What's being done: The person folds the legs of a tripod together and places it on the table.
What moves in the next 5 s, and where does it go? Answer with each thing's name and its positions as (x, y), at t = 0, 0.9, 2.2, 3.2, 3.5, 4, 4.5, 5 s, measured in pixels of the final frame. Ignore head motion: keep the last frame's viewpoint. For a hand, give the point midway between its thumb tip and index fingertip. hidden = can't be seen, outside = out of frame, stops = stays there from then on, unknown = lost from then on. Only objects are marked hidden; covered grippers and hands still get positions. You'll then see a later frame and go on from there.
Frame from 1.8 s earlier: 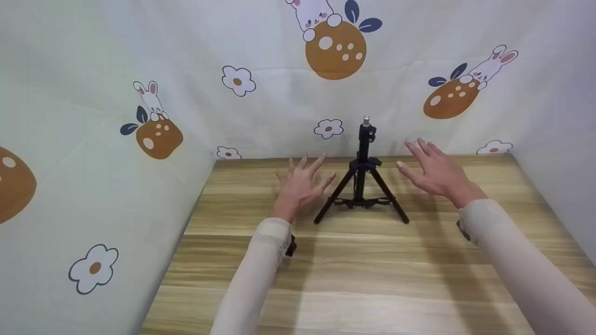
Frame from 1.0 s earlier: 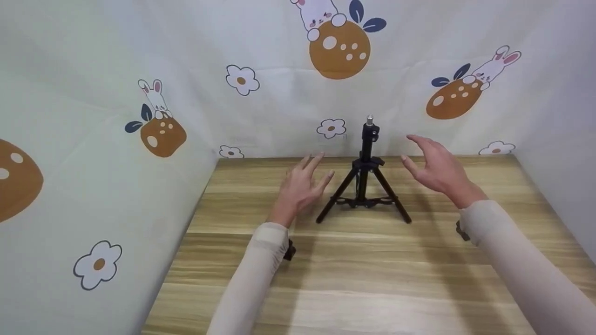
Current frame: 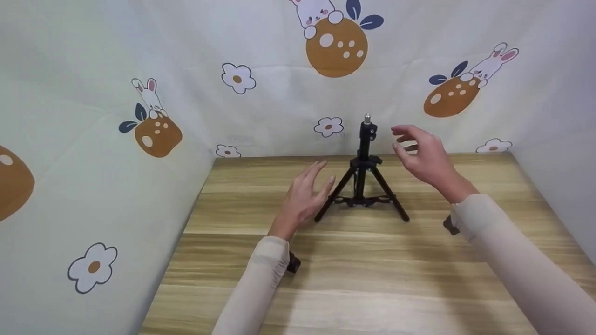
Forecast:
left hand: (327, 172) (331, 183) (334, 194) (335, 192) (336, 192) stops
right hand: (389, 141) (382, 133) (368, 134) stops

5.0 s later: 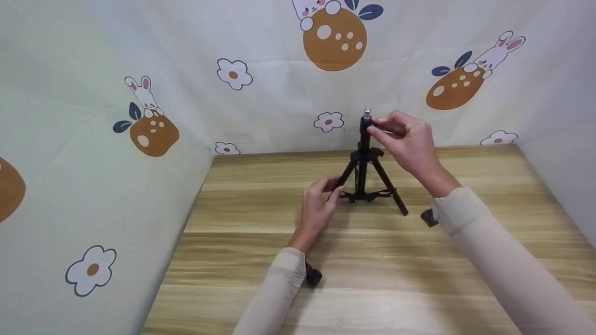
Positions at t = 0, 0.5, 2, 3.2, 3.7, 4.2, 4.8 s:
left hand: (339, 185) (340, 184) (342, 180) (344, 177) (346, 175) stops

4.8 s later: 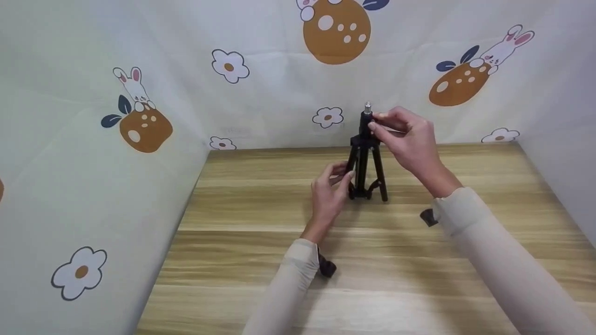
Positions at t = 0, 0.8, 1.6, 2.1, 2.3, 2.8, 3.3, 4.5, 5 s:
right hand: (369, 127) (370, 122) (371, 125) (372, 125) (372, 125) (390, 134) (376, 158) (371, 164) (371, 165)

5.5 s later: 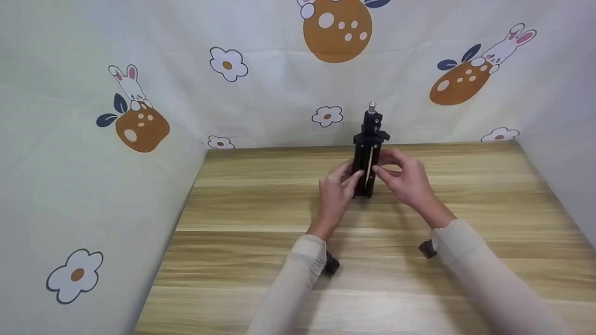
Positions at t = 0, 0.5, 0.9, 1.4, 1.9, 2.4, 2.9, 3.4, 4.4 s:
left hand: (356, 168) (355, 166) (356, 165) (356, 167) (356, 167) (356, 168) (351, 167) (361, 180) (362, 180)

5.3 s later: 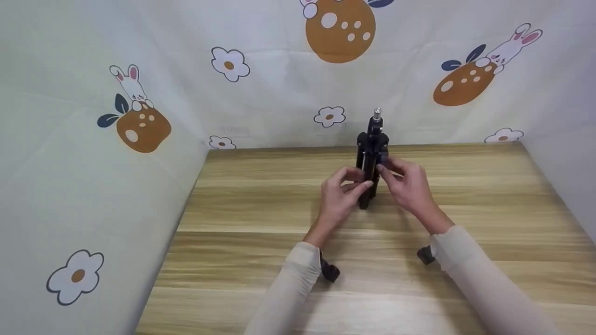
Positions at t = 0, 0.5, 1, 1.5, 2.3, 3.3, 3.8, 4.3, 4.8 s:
black tripod: (371, 163) (371, 162) (369, 162) (370, 162) (364, 162) (355, 168) (353, 173) (353, 177) (353, 181)
left hand: (364, 181) (363, 181) (358, 163) (370, 128) (361, 129) (316, 139) (305, 148) (301, 157) (299, 169)
right hand: (373, 166) (374, 170) (373, 194) (368, 196) (367, 194) (381, 193) (387, 192) (393, 190) (395, 190)

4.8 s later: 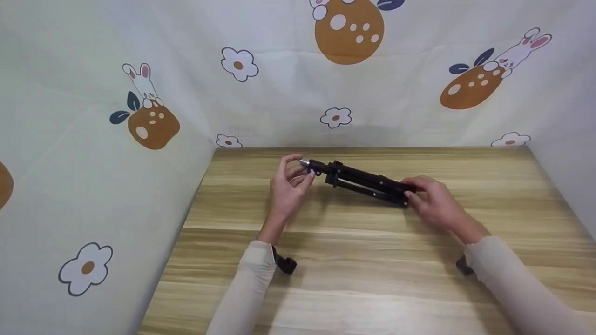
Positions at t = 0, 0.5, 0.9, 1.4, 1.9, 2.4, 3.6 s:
black tripod: (359, 182) (359, 188) (359, 191) stops
left hand: (305, 169) (302, 183) (302, 190) (303, 197) stops

